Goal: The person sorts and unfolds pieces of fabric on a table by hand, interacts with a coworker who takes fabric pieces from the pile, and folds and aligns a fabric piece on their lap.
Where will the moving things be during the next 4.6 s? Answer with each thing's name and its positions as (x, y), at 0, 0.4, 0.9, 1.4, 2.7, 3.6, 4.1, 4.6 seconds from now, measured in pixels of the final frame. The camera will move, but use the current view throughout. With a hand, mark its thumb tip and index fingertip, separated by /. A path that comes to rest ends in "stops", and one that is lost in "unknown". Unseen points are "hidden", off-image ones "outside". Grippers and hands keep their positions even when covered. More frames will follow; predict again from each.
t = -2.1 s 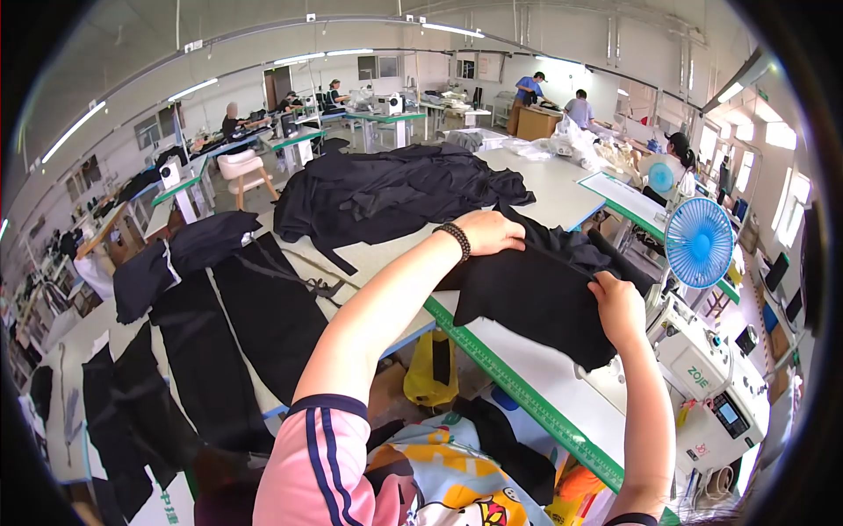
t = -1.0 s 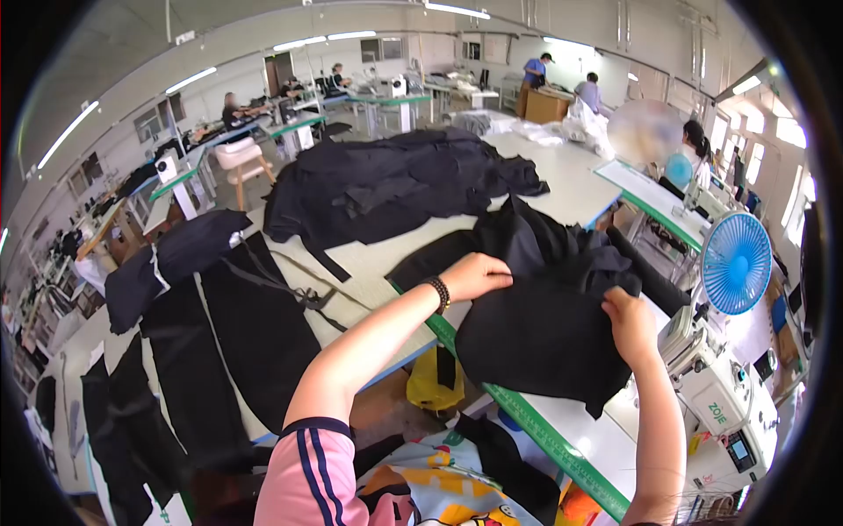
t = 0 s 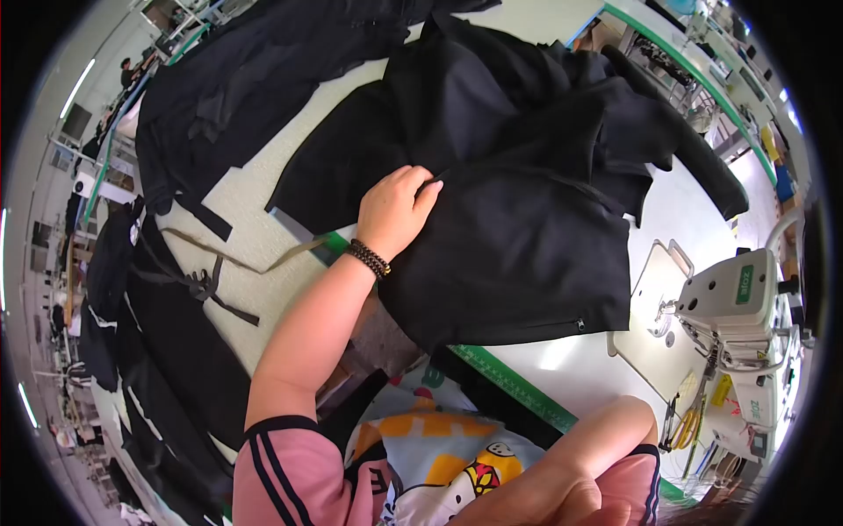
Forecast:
large black garment: (501, 184) (507, 172) (512, 188) (526, 199) (598, 355) (558, 231) (541, 220) (550, 231)
left hand: (436, 183)/(425, 183) (436, 186)/(424, 189) (436, 179)/(431, 174) (438, 172)/(437, 165) (572, 377)/(570, 350) (501, 129)/(503, 112) (481, 322)/(504, 294) (557, 366)/(558, 358)

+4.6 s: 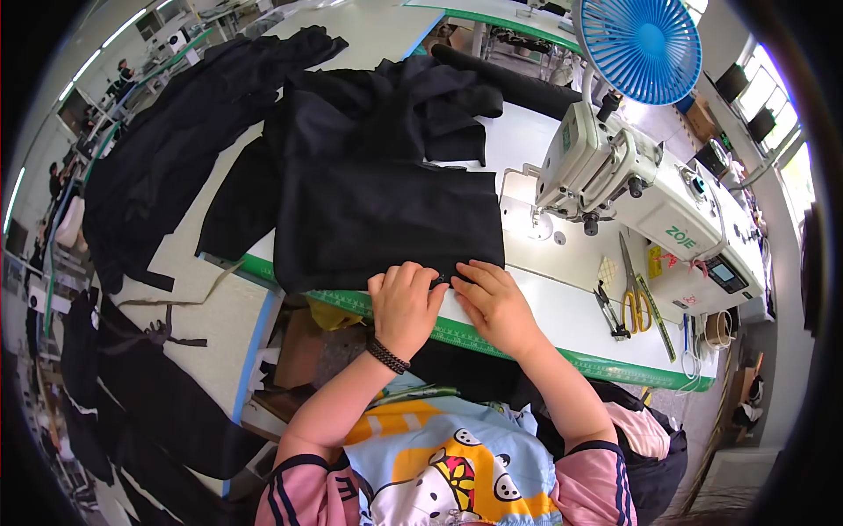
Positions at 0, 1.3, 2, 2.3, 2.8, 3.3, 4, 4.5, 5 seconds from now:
large black garment: (382, 184) (350, 177) (357, 182) (369, 183) (371, 184) (362, 172) (358, 157) (331, 161) (318, 160)
left hand: (442, 287)/(436, 278) (446, 274)/(439, 272) (367, 276)/(358, 281) (366, 272)/(361, 278) (326, 301)/(337, 279) (310, 261)/(322, 235) (140, 75)/(186, 75) (117, 85)/(165, 71) (114, 114)/(161, 99)
right hand: (464, 300)/(459, 282) (461, 305)/(456, 286) (458, 299)/(451, 285) (457, 300)/(452, 286) (467, 283)/(469, 265) outside (435, 272)/(429, 232) (338, 278)/(349, 229) unknown

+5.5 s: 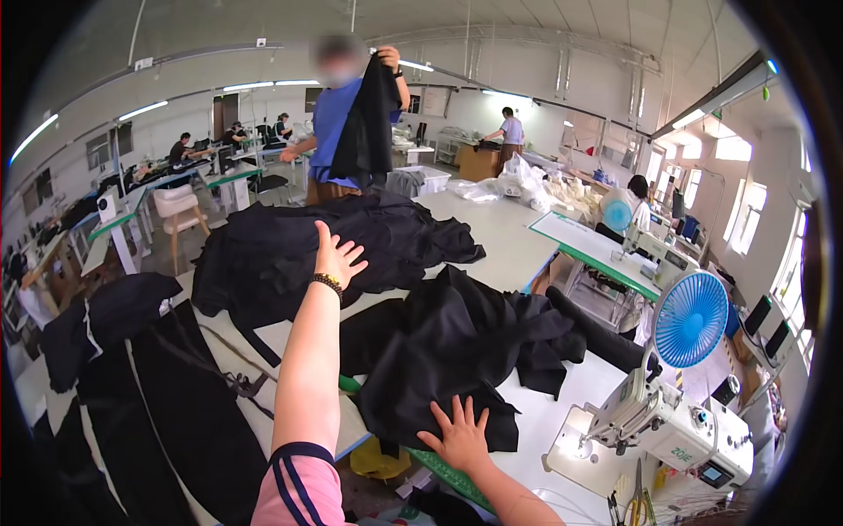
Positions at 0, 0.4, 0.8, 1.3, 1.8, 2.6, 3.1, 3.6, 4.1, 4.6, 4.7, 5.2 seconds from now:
large black garment: (454, 352) (449, 349) (449, 347) (445, 357) (452, 359) (469, 377) (485, 389) (493, 397) (493, 388) (490, 380) (498, 392) (550, 440)
dark fabric panel: (369, 125) (342, 195) (331, 229) (321, 263) (334, 277) (293, 339) (299, 342) (295, 333) stops
left hand: (316, 219)/(337, 237) (298, 207)/(331, 203) (290, 225)/(304, 213) (304, 293)/(302, 283) (305, 306)/(300, 293) (263, 400)/(260, 391) (296, 432)/(268, 408) (431, 470)/(456, 453) (431, 442)/(451, 434) (454, 404)/(470, 400) (456, 398)/(468, 394) (439, 289)/(448, 290)
right hand: (421, 435)/(437, 403) (419, 434)/(437, 401) (420, 433)/(438, 401) (421, 435)/(439, 404) (423, 433)/(440, 404) (482, 466)/(491, 437) (474, 490)/(479, 470) (522, 525)/(526, 513) outside (531, 450)/(529, 427) (553, 438)/(546, 413) (628, 464)/(626, 445)

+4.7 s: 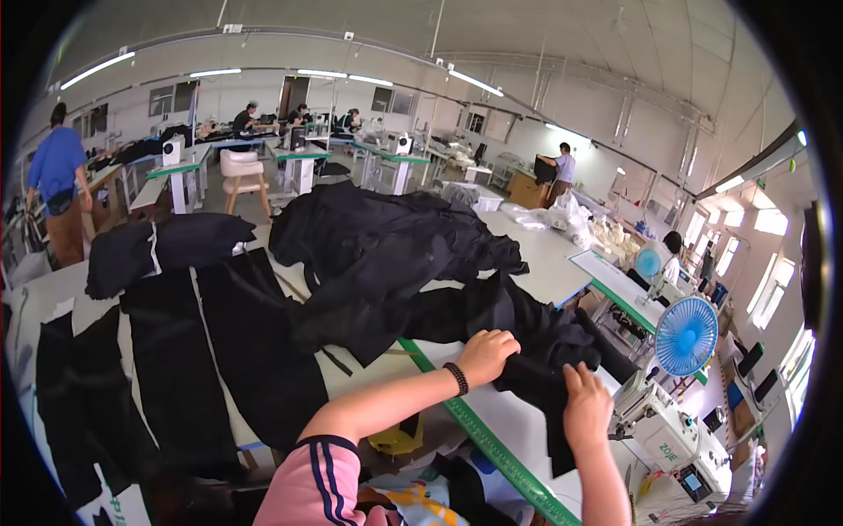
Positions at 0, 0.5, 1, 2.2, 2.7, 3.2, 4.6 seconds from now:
large black garment: (540, 348) (577, 389) (540, 369) (495, 378) (505, 370) stops
small black fabric piece: (461, 489) (461, 489) (461, 489) (461, 489) (461, 489) (461, 489) (489, 520)
left hand: (506, 354)/(517, 350) (508, 271)/(514, 273) (497, 227)/(512, 222) (469, 414)/(493, 404) (484, 412)/(500, 401) (490, 409)/(495, 396) (471, 509)/(494, 499)
right hand: (575, 389)/(573, 367) (630, 395)/(629, 382) (602, 403)/(607, 400) (562, 472)/(541, 459) (607, 509)/(595, 490) outside outside

